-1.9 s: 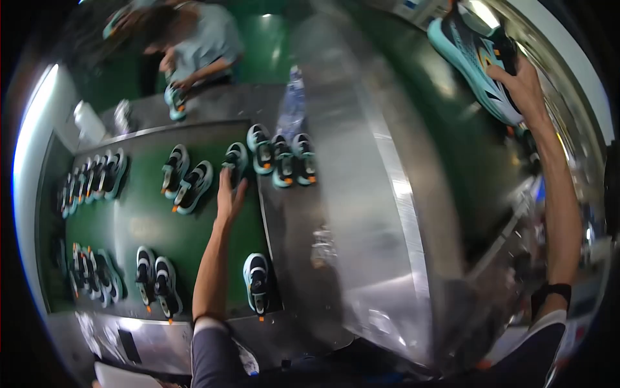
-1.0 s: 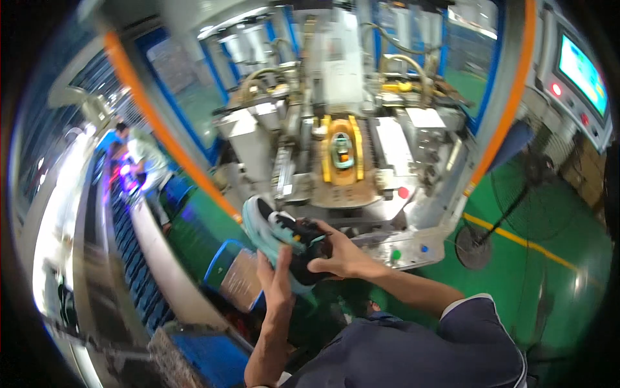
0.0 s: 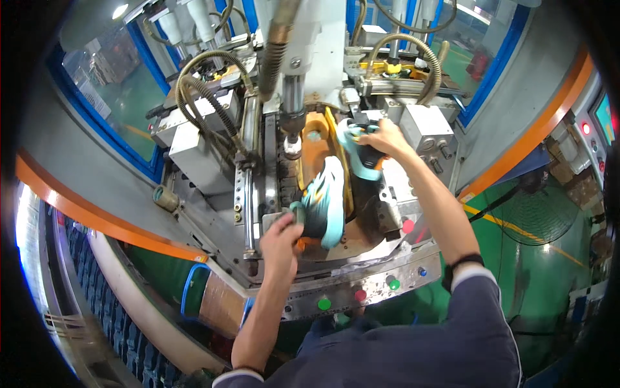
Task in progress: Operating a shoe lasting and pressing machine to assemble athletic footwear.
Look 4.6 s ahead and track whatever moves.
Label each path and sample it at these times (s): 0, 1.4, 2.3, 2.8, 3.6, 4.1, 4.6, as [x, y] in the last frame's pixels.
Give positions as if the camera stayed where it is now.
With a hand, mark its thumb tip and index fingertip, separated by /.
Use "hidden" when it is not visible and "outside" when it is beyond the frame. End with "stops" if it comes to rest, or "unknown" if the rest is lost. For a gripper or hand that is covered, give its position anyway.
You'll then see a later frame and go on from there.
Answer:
black and teal sneaker: [322, 204] outside outside hidden hidden hidden hidden
black and teal sneaker: hidden hidden hidden hidden [439, 209] [475, 201] [354, 148]
black and teal sneaker: hidden hidden hidden hidden [458, 154] [359, 142] [353, 242]
left hand: [299, 226]/[292, 215] outside outside outside [420, 233]/[402, 216] [365, 153]/[350, 151] [325, 287]/[318, 270]
right hand: [363, 142]/[378, 131] [185, 370]/[174, 371] unknown

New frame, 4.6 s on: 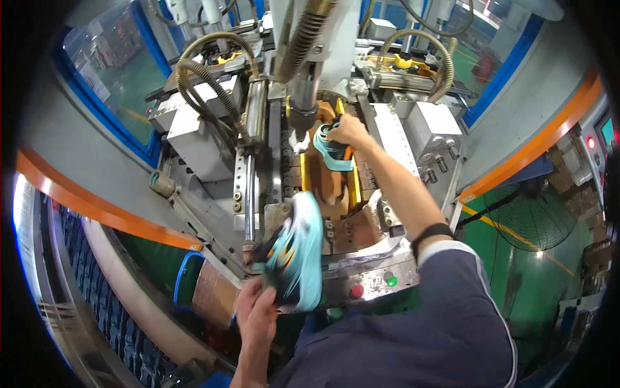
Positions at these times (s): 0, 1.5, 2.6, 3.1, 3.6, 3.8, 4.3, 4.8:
black and teal sneaker: [294, 252] outside outside stops
black and teal sneaker: hidden hidden hidden hidden outside [416, 309] [484, 213] [371, 147]
black and teal sneaker: hidden hidden hidden hidden [416, 188] [416, 188] [358, 145] [366, 243]
left hand: [273, 290]/[271, 272] outside outside outside outside [377, 313]/[360, 287] [362, 153]/[347, 148] [334, 275]/[332, 263]

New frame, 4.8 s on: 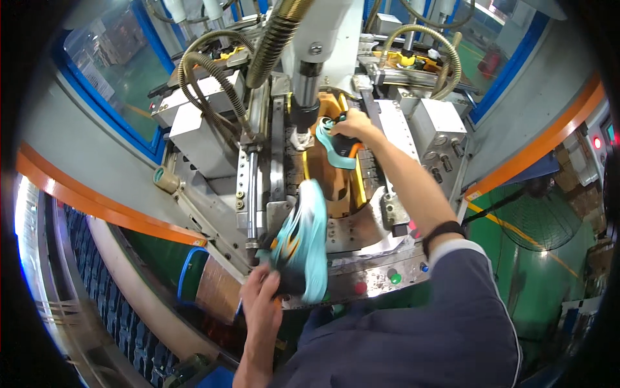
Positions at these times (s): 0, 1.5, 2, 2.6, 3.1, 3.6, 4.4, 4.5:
black and teal sneaker: [337, 141] hidden hidden hidden [363, 384] hidden hidden hidden
black and teal sneaker: [298, 242] outside outside hidden hidden hidden hidden hidden
black and teal sneaker: hidden hidden hidden hidden [247, 341] [455, 206] [490, 116] [457, 106]
black and teal sneaker: hidden hidden hidden hidden hidden [483, 141] [441, 118] [467, 119]
left hand: [273, 273]/[276, 261] outside outside outside outside [454, 221]/[438, 205] [416, 127]/[410, 129] [433, 144]/[426, 145]
right hand: [339, 130]/[351, 121] [189, 342]/[184, 337] unknown

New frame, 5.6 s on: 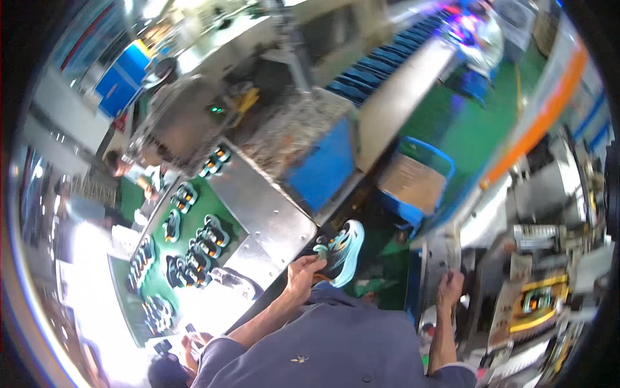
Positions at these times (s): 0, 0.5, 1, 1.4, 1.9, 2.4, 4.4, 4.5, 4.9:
black and teal sneaker: hidden hidden hidden hidden hidden hidden [390, 378] [364, 373] [248, 311]
black and teal sneaker: [339, 254] [225, 223] [188, 189] hidden hidden hidden hidden [186, 223] [186, 223]
black and teal sneaker: hidden [151, 86] [151, 90] [140, 85] [266, 162] [493, 373] [539, 357] stops
left hand: [322, 260]/[323, 259] [231, 229]/[231, 232] [199, 195]/[196, 198] [246, 216]/[251, 216] [266, 159]/[315, 167] outside/[513, 361] [357, 352]/[358, 342] [339, 350]/[340, 342] [252, 310]/[256, 308]
right hand: [448, 278]/[452, 270] [266, 59]/[259, 47] [167, 71]/[174, 62] [165, 70]/[154, 51] [301, 132]/[258, 89] outside/[495, 387] [459, 335]/[464, 328] [460, 338]/[464, 331] [476, 334]/[481, 331]

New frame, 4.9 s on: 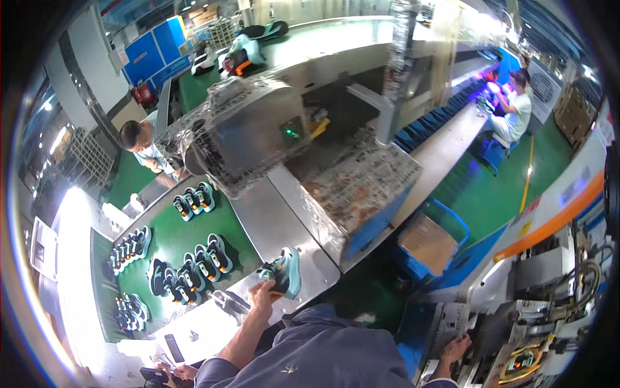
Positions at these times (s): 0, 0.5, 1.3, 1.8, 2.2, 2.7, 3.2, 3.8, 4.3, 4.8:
black and teal sneaker: [242, 55] [242, 55] [311, 44] [354, 165] [346, 159] [353, 157] [367, 169] [349, 174] [336, 246] [421, 387]
left hand: [271, 282]/[274, 282] [214, 207]/[216, 207] [286, 238]/[289, 233] [361, 172]/[341, 135] [352, 163]/[330, 128] [345, 161]/[335, 134] [354, 178]/[341, 150] [340, 189]/[338, 168] [291, 259]/[287, 238] outside/[418, 377]
right hand: [463, 338]/[467, 337] [414, 95]/[413, 82] [325, 43]/[338, 34] [389, 227]/[397, 219] [449, 335]/[453, 333] [446, 327]/[455, 327] [377, 159]/[391, 145] [339, 168]/[359, 152] [340, 254]/[366, 233] outside

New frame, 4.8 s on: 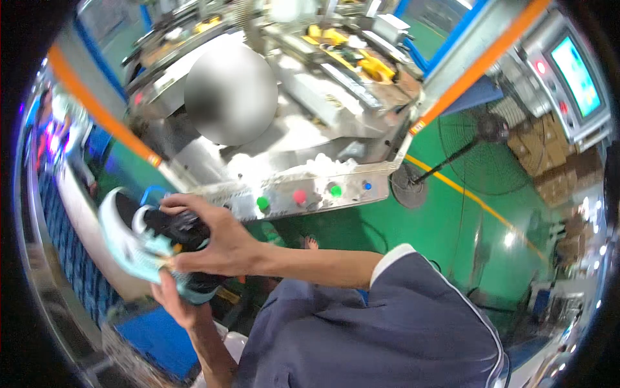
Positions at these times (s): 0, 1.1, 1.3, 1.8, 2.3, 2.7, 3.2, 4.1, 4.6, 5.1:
black and teal sneaker: hidden [302, 83] [284, 109] [175, 203] [181, 199] [200, 217] [212, 266] outside outside hidden
black and teal sneaker: [160, 242] [372, 88] [312, 83] [286, 71] [286, 73] [286, 73] [286, 73] hidden hidden hidden
left hand: [157, 272]/[154, 249] [289, 84]/[288, 88] [257, 124]/[259, 125] [178, 233]/[171, 233] [179, 234]/[174, 226] [193, 246]/[197, 241] [221, 300]/[218, 294] outside outside outside
right hand: [174, 259]/[159, 196] [373, 67]/[380, 58] [312, 62]/[322, 61] [283, 79]/[288, 70] [250, 205]/[245, 199] [250, 207]/[247, 194] [256, 207]/[250, 197] unknown

